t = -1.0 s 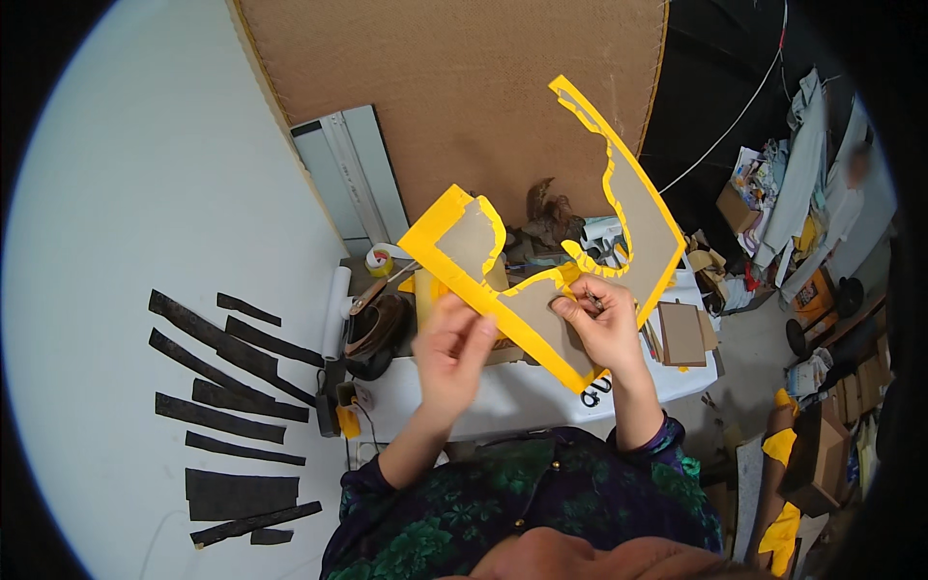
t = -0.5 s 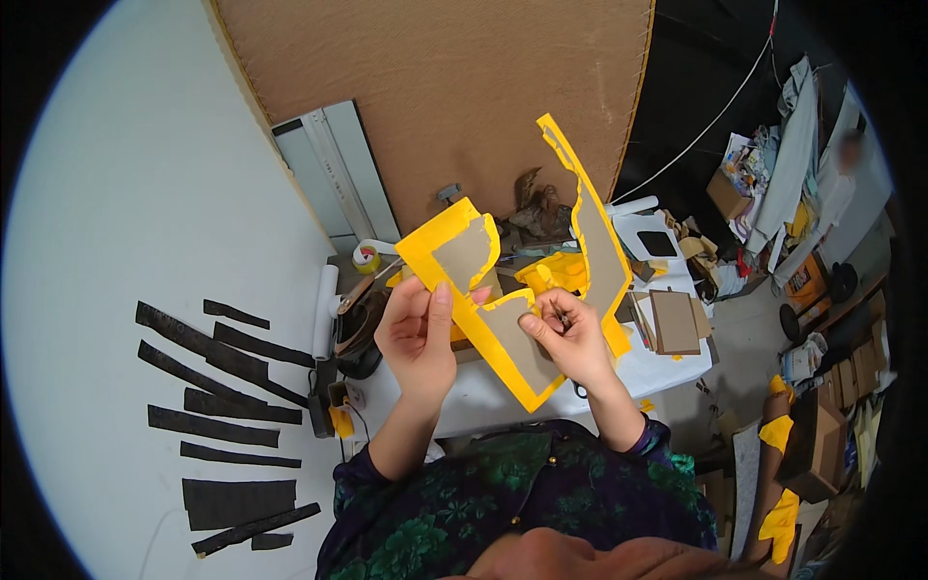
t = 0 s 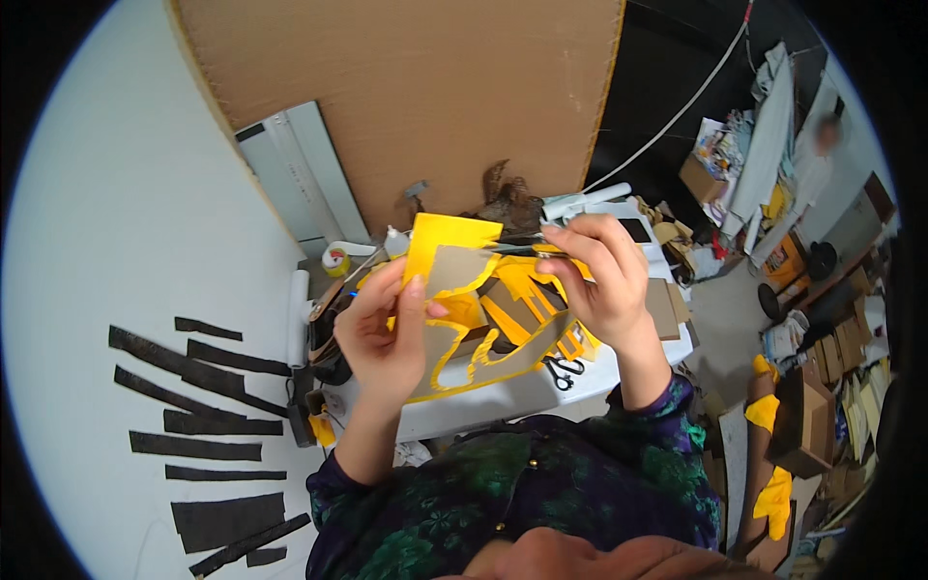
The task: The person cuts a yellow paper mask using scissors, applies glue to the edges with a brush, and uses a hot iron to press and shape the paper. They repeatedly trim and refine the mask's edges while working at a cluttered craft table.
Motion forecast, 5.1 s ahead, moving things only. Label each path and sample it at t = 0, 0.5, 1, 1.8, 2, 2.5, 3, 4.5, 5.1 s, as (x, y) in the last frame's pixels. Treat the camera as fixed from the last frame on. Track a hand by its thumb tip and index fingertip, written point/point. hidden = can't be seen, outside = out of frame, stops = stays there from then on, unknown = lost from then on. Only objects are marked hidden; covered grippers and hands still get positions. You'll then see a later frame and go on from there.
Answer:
yellow-edged grey cardboard cutout: (450, 322) (452, 330) (457, 342) (453, 347) (451, 354) (454, 354) (456, 355) (446, 369) (444, 373)
small black thread snips: (534, 244) (521, 250) (518, 262) (539, 275) (531, 279) (527, 281) (514, 277) (513, 283) (525, 289)
left hand: (415, 285)/(418, 258) (424, 295)/(421, 262) (433, 302)/(431, 267) (422, 310)/(420, 275) (428, 314)/(424, 277) (433, 315)/(428, 279) (444, 319)/(442, 285) (443, 305)/(457, 301) (441, 307)/(455, 303)
right hand: (537, 264)/(552, 233) (534, 267)/(536, 234) (531, 276)/(535, 244) (544, 294)/(557, 255) (537, 294)/(546, 260) (532, 292)/(544, 265) (522, 290)/(530, 259) (533, 302)/(522, 265) (541, 304)/(535, 271)

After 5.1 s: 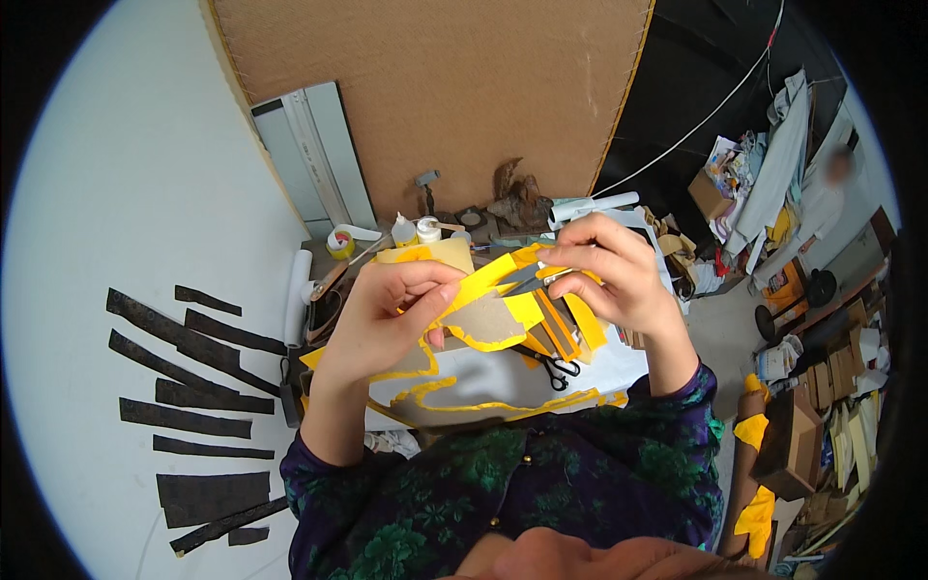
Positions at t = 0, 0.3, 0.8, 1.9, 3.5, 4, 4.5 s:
yellow-edged grey cardboard cutout: (450, 357) (450, 356) (446, 353) (444, 355) (436, 352) (464, 324) (480, 326)
small black thread snips: (536, 278) (529, 284) (519, 282) (505, 310) (603, 280) (604, 295) (592, 303)
left hand: (451, 290)/(465, 288) (450, 292)/(465, 291) (454, 292)/(468, 288) (471, 295)/(478, 295) (448, 288)/(463, 290) (421, 301)/(423, 274) (427, 363)/(426, 350)
right hand: (551, 295)/(548, 262) (545, 300)/(544, 268) (538, 300)/(533, 262) (530, 324)/(526, 285) (588, 298)/(593, 253) (558, 281)/(562, 295) (561, 293)/(561, 304)

